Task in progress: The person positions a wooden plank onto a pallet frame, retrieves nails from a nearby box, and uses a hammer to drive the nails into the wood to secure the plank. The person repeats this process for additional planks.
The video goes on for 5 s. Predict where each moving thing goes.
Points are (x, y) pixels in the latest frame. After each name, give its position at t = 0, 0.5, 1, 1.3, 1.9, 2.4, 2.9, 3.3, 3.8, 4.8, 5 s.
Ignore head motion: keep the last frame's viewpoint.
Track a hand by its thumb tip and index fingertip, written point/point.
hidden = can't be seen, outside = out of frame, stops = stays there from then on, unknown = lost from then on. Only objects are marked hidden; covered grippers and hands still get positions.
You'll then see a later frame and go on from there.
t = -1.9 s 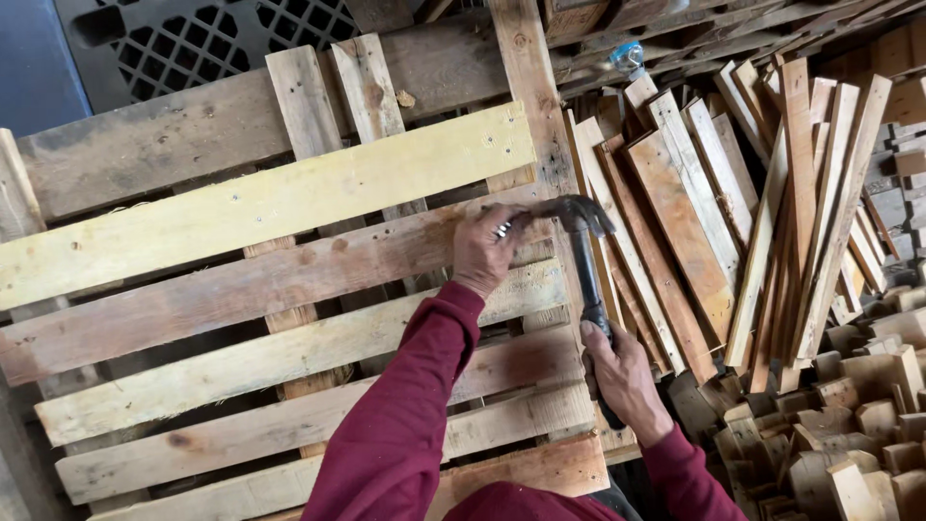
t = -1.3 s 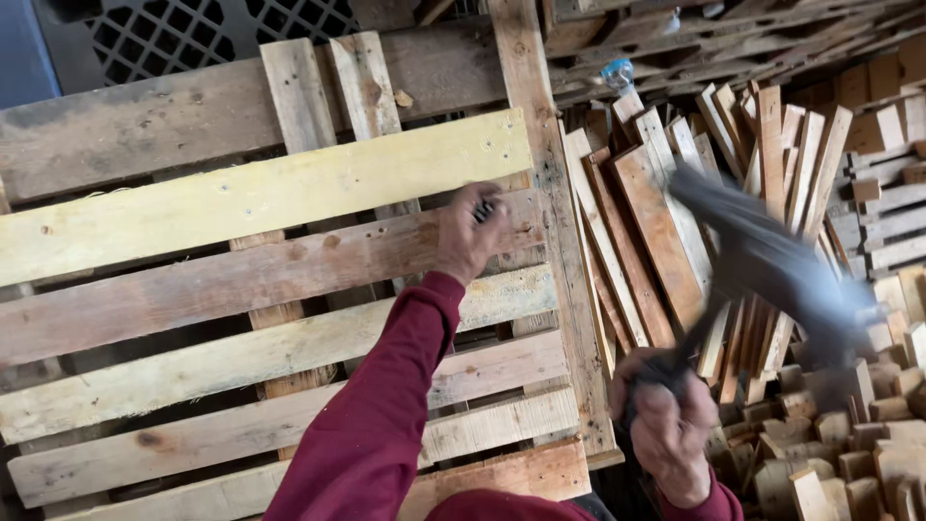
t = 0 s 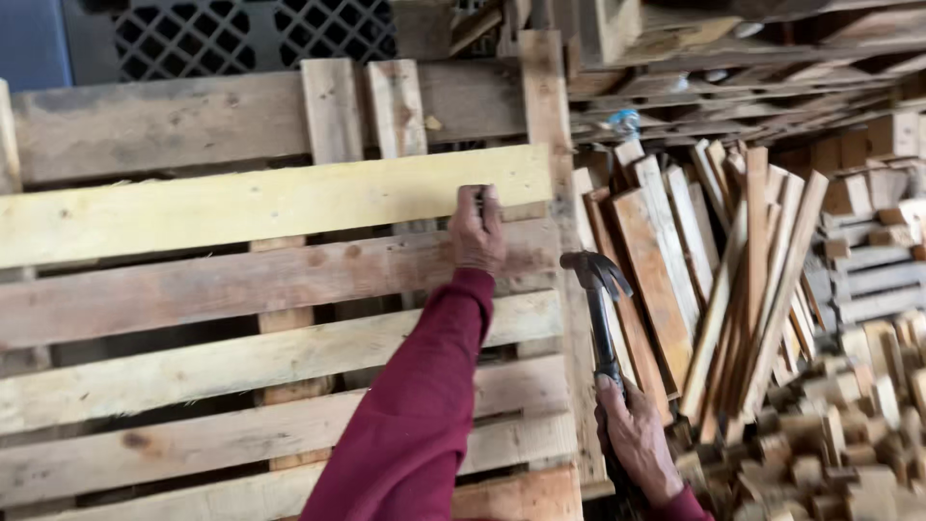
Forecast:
claw hammer with black grip: (600, 326) (562, 382) (519, 445) (491, 486) (491, 486) (491, 486) (491, 486) (492, 481) (561, 425) (675, 405) (684, 357)
bunch of nails: (480, 200) hidden hidden hidden (349, 330) (357, 325) (408, 399) (452, 398) (508, 301) (502, 284) (493, 279)
cream plank with speckled end: (282, 357) (282, 357) (282, 357) (282, 357) (296, 355) (307, 354) (293, 360) stops
left hand: (491, 191)/(486, 189) (554, 226)/(543, 215) (578, 305)/(561, 285) (404, 363)/(390, 340) (373, 334)/(364, 314) (376, 328)/(370, 318) (410, 370)/(422, 361) (457, 365)/(465, 369) (533, 297)/(520, 300) (510, 275)/(512, 270) (503, 268)/(504, 261)

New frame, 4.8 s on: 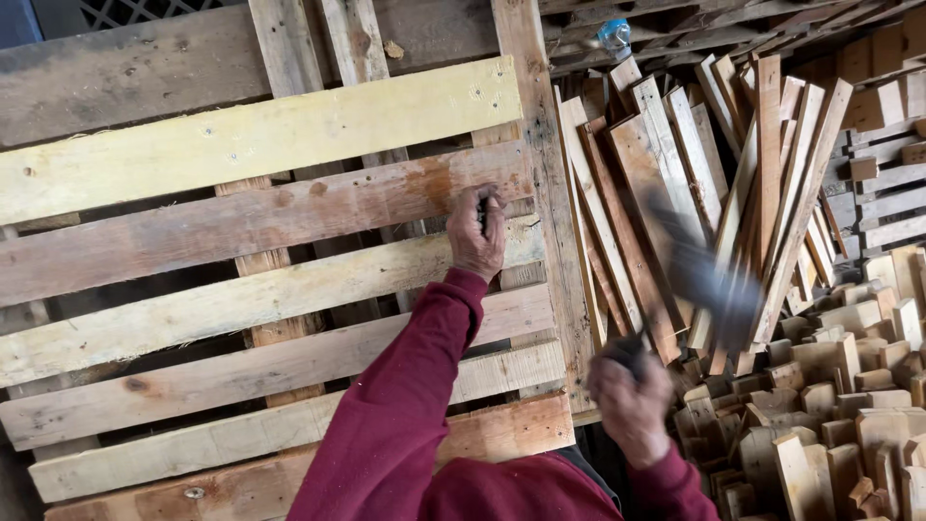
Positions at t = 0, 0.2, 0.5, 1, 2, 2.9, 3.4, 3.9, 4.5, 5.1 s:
claw hammer with black grip: (666, 311) (674, 262) (699, 313) (695, 339) (571, 293) (575, 318) (583, 319) (587, 318) (719, 268) (858, 358)
bunch of nails: (485, 207) (474, 202) (467, 203) (464, 207) (481, 227) (504, 231) (513, 251) (466, 208) (467, 206) (450, 200)
left hand: (491, 196)/(494, 191) (483, 189)/(485, 182) (478, 187)/(479, 184) (469, 188)/(473, 189) (467, 202)/(478, 188) (531, 228)/(527, 230) (539, 251)/(539, 240) (480, 186)/(481, 183) (479, 184)/(479, 189) (463, 178)/(469, 190)
right hand: (608, 360)/(598, 362) (655, 356)/(632, 347) (662, 368)/(650, 340) (652, 352)/(635, 350) (571, 344)/(573, 351) (576, 368)/(575, 372) (590, 380)/(589, 391) (624, 360)/(609, 360) (707, 378)/(668, 360) (729, 394)/(689, 365)

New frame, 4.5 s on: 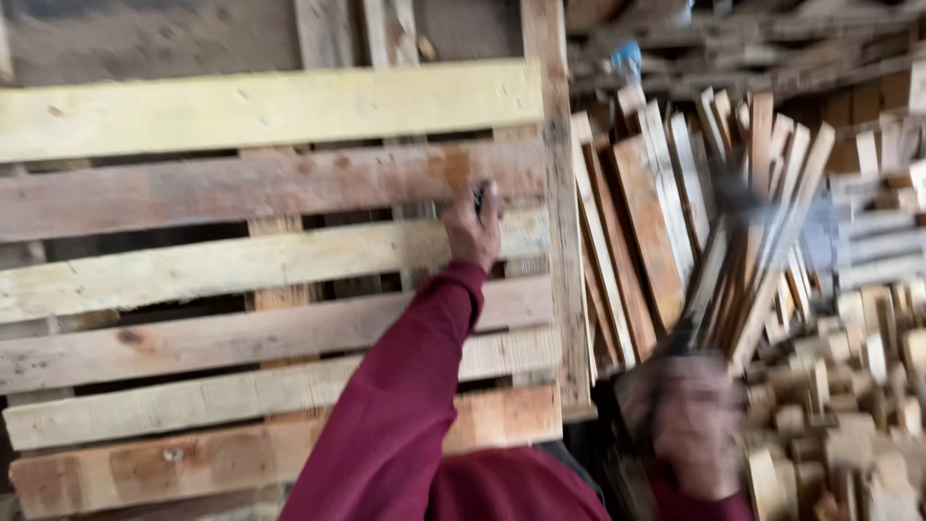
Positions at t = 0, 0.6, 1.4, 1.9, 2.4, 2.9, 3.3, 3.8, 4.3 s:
claw hammer with black grip: (709, 275) (831, 360) (589, 329) (532, 398) (503, 406) (523, 399) (532, 413) (542, 419) (575, 420)
bunch of nails: (479, 197) (463, 190) (457, 254) (450, 307) (474, 337) (474, 334) (477, 318) (514, 296) (519, 306)
left hand: (493, 176)/(492, 182) (479, 170)/(482, 182) (462, 252)/(472, 233) (449, 278)/(464, 280) (471, 293)/(486, 300) (485, 302)/(481, 306) (499, 295)/(496, 302) (535, 300)/(534, 286) (534, 310)/(540, 296)
right hand: (691, 377)/(655, 361) (712, 389)/(676, 362) (571, 389)/(557, 397) (509, 453)/(499, 464) (490, 445)/(483, 456) (506, 442)/(504, 441) (511, 456)/(506, 457) (513, 456)/(507, 456) (537, 459)/(530, 459)

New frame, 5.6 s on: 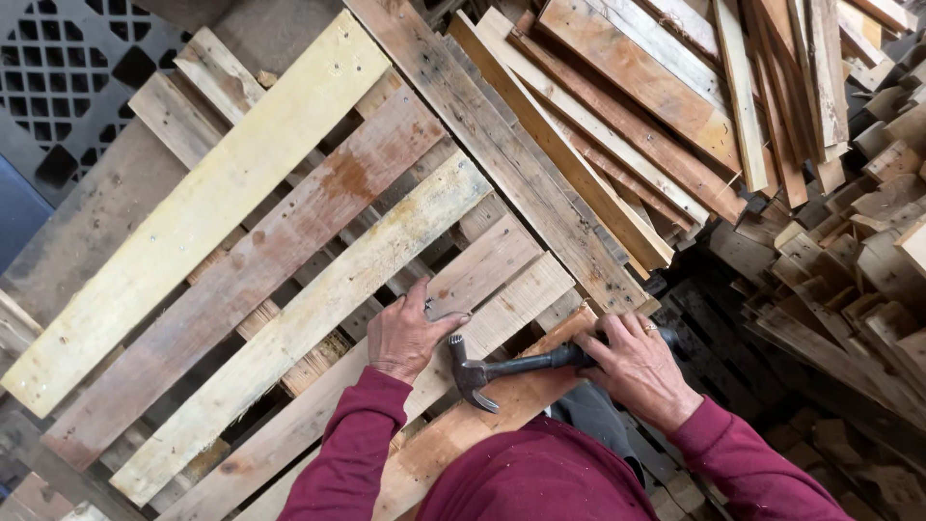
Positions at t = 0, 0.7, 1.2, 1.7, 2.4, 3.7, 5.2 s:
claw hammer with black grip: (538, 362) (528, 362) (528, 362) (528, 362) (543, 360) (895, 391) (603, 288)
bunch of nails: (428, 305) (434, 301) (437, 299) (440, 296) (420, 243) (450, 218) (475, 231)
left hand: (471, 323)/(424, 276) (469, 316)/(425, 275) (473, 315)/(426, 272) (476, 313)/(429, 270) (427, 223)/(429, 226) (454, 201)/(452, 197) (501, 218)/(500, 215)
right hand: (586, 379)/(583, 341) (526, 232)/(529, 232) (530, 230)/(537, 231) (530, 233)/(536, 235) (603, 378)/(595, 340) (904, 444)/(795, 347) (605, 342)/(605, 347)

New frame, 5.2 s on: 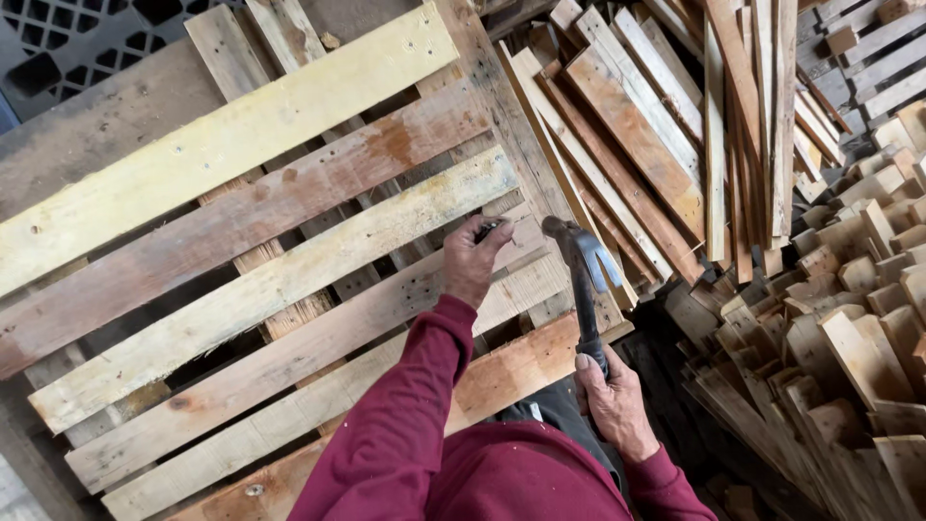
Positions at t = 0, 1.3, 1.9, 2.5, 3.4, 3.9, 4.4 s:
claw hammer with black grip: (584, 304) (841, 387) (627, 288) (576, 228) (633, 230) hidden hidden
bunch of nails: (486, 229) (468, 216) (463, 223) (468, 228) (462, 244) hidden hidden
left hand: (513, 223)/(511, 220) (478, 202)/(475, 197) (476, 213)/(472, 213) (486, 220)/(474, 224) (474, 236)/(461, 243) (525, 211)/(512, 210) (616, 245)/(603, 243)
right hand: (577, 352)/(574, 359) (824, 460)/(725, 354) (614, 348)/(630, 344) (618, 278)/(644, 258) (648, 268)/(660, 249) unknown

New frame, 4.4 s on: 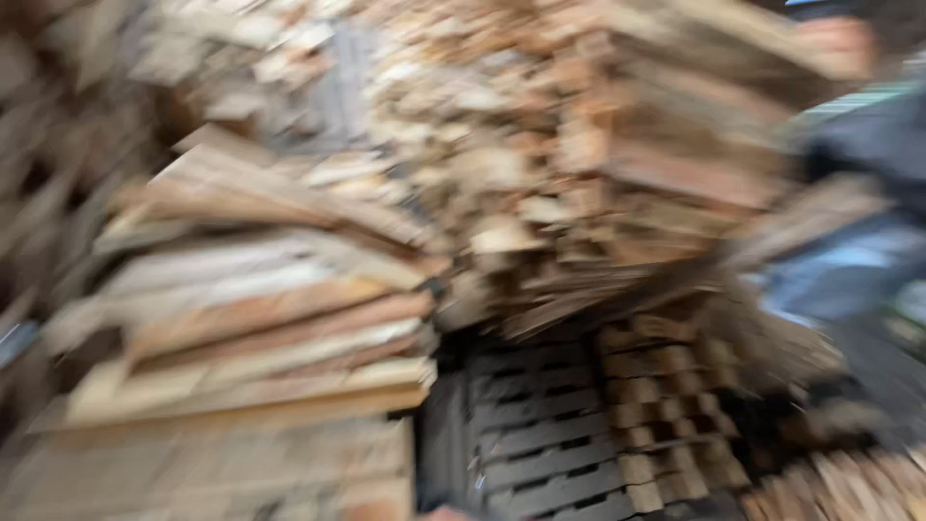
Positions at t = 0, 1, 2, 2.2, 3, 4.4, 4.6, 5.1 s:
claw hammer with black grip: hidden (326, 493) (263, 520) (370, 393) (239, 508) (359, 493) (378, 480) (392, 479)
left hand: (251, 441)/(256, 438) (202, 518)/(188, 516) outside outside outside outside outside (258, 508)/(247, 510)
right hand: outside outside outside (385, 436)/(383, 457) (284, 511)/(315, 519) (401, 515)/(424, 514) (408, 518)/(425, 520) outside

